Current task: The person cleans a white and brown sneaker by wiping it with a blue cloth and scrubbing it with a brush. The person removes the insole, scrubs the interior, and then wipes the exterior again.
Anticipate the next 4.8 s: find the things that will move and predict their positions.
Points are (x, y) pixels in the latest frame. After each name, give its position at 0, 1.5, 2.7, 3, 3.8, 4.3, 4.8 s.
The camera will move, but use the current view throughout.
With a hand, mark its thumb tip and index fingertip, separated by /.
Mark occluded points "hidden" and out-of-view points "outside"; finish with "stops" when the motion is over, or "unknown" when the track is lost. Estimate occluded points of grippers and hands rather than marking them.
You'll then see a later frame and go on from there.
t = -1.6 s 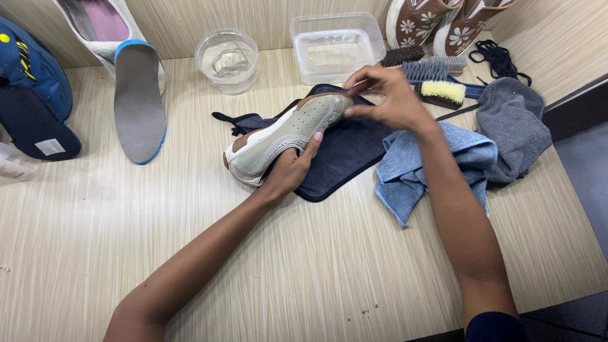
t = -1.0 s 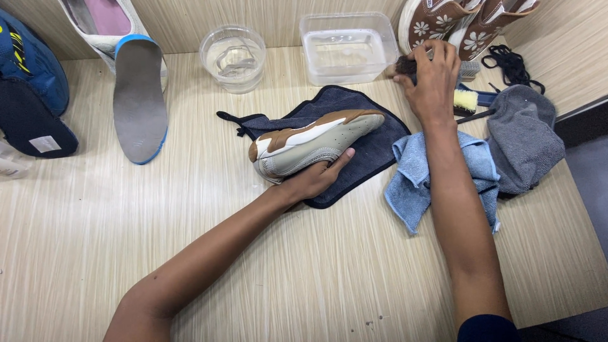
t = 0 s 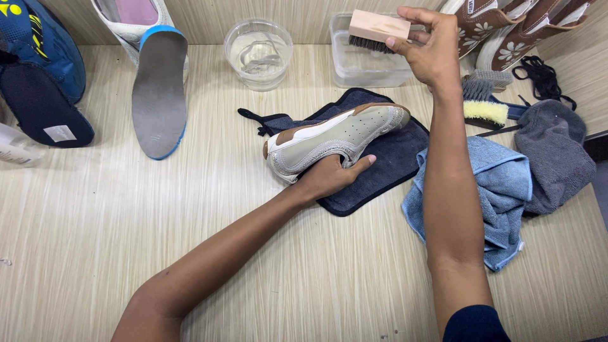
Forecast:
grey, white and brown sneaker: (334, 138) (334, 134) (334, 134) (321, 134) (325, 131) (328, 126) (327, 121)
wooden brush with dark bristles: (379, 31) (405, 21) (413, 35) (402, 98) (373, 140) (358, 153) (387, 128)
left hand: (374, 155)/(368, 134) (359, 135)/(367, 118) (345, 133)/(347, 113) (323, 123)/(343, 118) (321, 117)/(346, 118) (311, 111)/(344, 122) (351, 140)/(347, 121)
right hand: (384, 41)/(398, 11) (404, 30)/(400, 7) (394, 43)/(411, 32) (375, 115)/(386, 90) (350, 167)/(400, 108) (337, 184)/(380, 121) (363, 156)/(413, 129)

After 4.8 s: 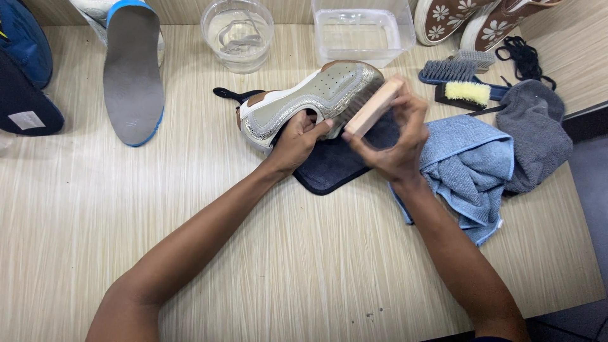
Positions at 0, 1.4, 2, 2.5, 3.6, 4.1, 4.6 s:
grey, white and brown sneaker: (310, 103) (313, 106) (305, 97) (309, 106) (309, 97) (320, 106) (321, 115)
wooden brush with dark bristles: (369, 106) (391, 88) (385, 94) (396, 100) (390, 95) (371, 97) (357, 118)
left hand: (335, 122)/(330, 103) (333, 119)/(319, 133) (309, 80)/(326, 96) (328, 132)/(299, 115) (306, 109)/(294, 69) (318, 115)/(321, 109) (313, 125)/(329, 130)
right hand: (346, 136)/(395, 107) (368, 101)/(402, 102) (358, 115)/(403, 115) (388, 110)/(414, 101) (381, 109)/(409, 108) (343, 122)/(388, 118) (337, 148)/(376, 129)

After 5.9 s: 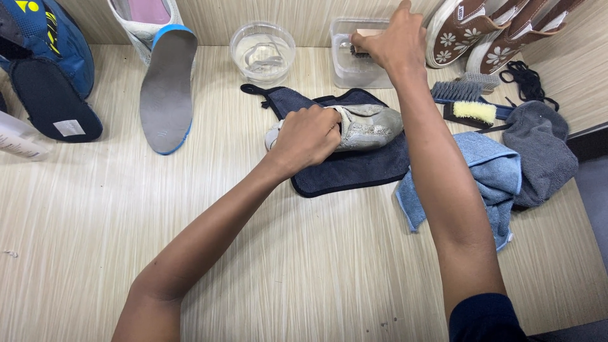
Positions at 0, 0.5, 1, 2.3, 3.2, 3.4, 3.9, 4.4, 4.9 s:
wooden brush with dark bristles: (366, 42) (372, 39) (374, 99) (379, 99) (386, 98) (402, 107) (359, 123) (385, 129) (409, 104)
left hand: (327, 127)/(322, 136) (332, 130)/(331, 139) (333, 83)/(356, 118) (323, 77)/(369, 123) (305, 61)/(365, 125) (296, 56)/(353, 111) (294, 68)/(361, 106) (329, 94)/(351, 106) (349, 123)/(355, 114)
right hand: (351, 35)/(402, 12) (355, 34)/(404, 19) (357, 133)/(405, 98) (357, 118)/(404, 104) (386, 119)/(423, 84) (405, 105)/(413, 73) (349, 139)/(388, 118) (364, 150)/(403, 148) (389, 115)/(424, 124)

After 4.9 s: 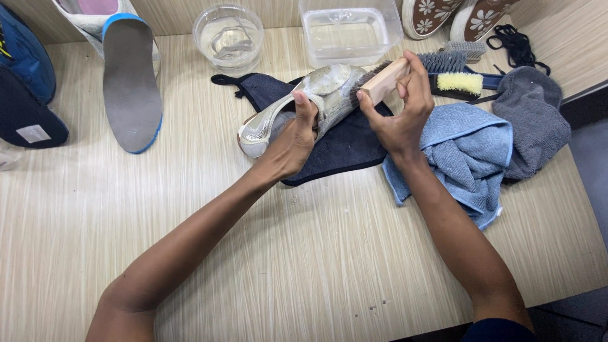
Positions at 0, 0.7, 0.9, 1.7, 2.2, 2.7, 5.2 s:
grey, white and brown sneaker: (306, 108) (313, 132) (311, 133) (291, 87) (320, 134) (312, 130) (334, 106)
wooden brush with dark bristles: (382, 82) (375, 96) (367, 104) (325, 188) (380, 111) (306, 154) hidden
dark navy cloth with loop: (333, 138) (333, 138) (333, 138) (321, 126) (281, 152) stops
left hand: (310, 107)/(327, 97) (376, 208)/(349, 161) (371, 215)/(354, 142) (315, 173)/(316, 123) (368, 195)/(351, 165) (297, 146)/(317, 121) (298, 107)/(321, 91)
right hand: (362, 95)/(399, 101) (353, 106)/(385, 105) (331, 129)/(372, 127) (310, 185)/(313, 178) (358, 114)/(372, 98) (310, 148)/(332, 117) unknown

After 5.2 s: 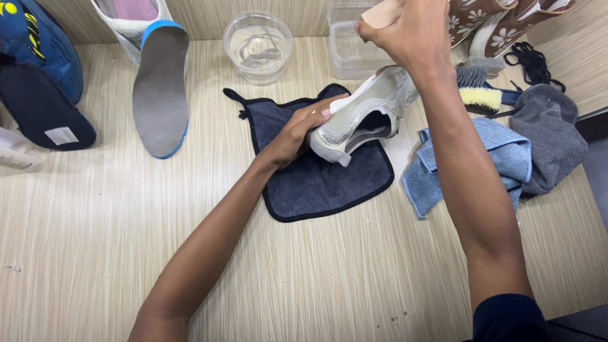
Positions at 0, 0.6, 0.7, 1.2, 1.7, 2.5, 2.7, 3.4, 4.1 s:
grey, white and brown sneaker: (363, 112) (364, 117) (363, 113) (363, 112) (366, 107) (352, 115) (358, 109) (353, 104) (357, 107)
wooden brush with dark bristles: hidden (406, 84) (363, 123) (401, 87) (347, 127) (369, 104) (358, 121) (413, 93) (395, 20)
left hand: (329, 112)/(349, 97) (331, 109)/(350, 102) (330, 109)/(348, 102) (329, 107)/(349, 101) (324, 104)/(344, 98) (320, 101)/(341, 95) (323, 105)/(344, 98) (308, 93)/(335, 92) (311, 101)/(335, 94)

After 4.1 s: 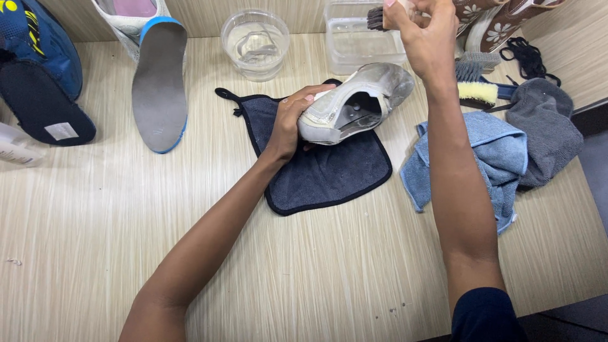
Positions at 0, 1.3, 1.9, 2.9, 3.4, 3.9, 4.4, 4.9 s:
grey, white and brown sneaker: (355, 103) (354, 109) (355, 105) (369, 103) (360, 102) (392, 102) (380, 103) (382, 102)
light grey insole with blue underside: hidden hidden hidden (338, 100) (378, 58) (253, 113) (200, 160) (204, 158)
left hand: (310, 98)/(334, 90) (292, 97)/(320, 89) (295, 94)/(323, 87) (349, 130)/(329, 80) (342, 121)/(330, 83) (269, 110)/(252, 107) (353, 129)/(338, 81) (353, 134)/(340, 85)
right hand: (397, 1)/(405, 18) (329, 137)/(308, 135) (330, 129)/(326, 130) (345, 113)/(333, 110) (389, 47)/(390, 42) (217, 158)/(206, 149) (197, 174)/(186, 168) (443, 169)/(464, 137)

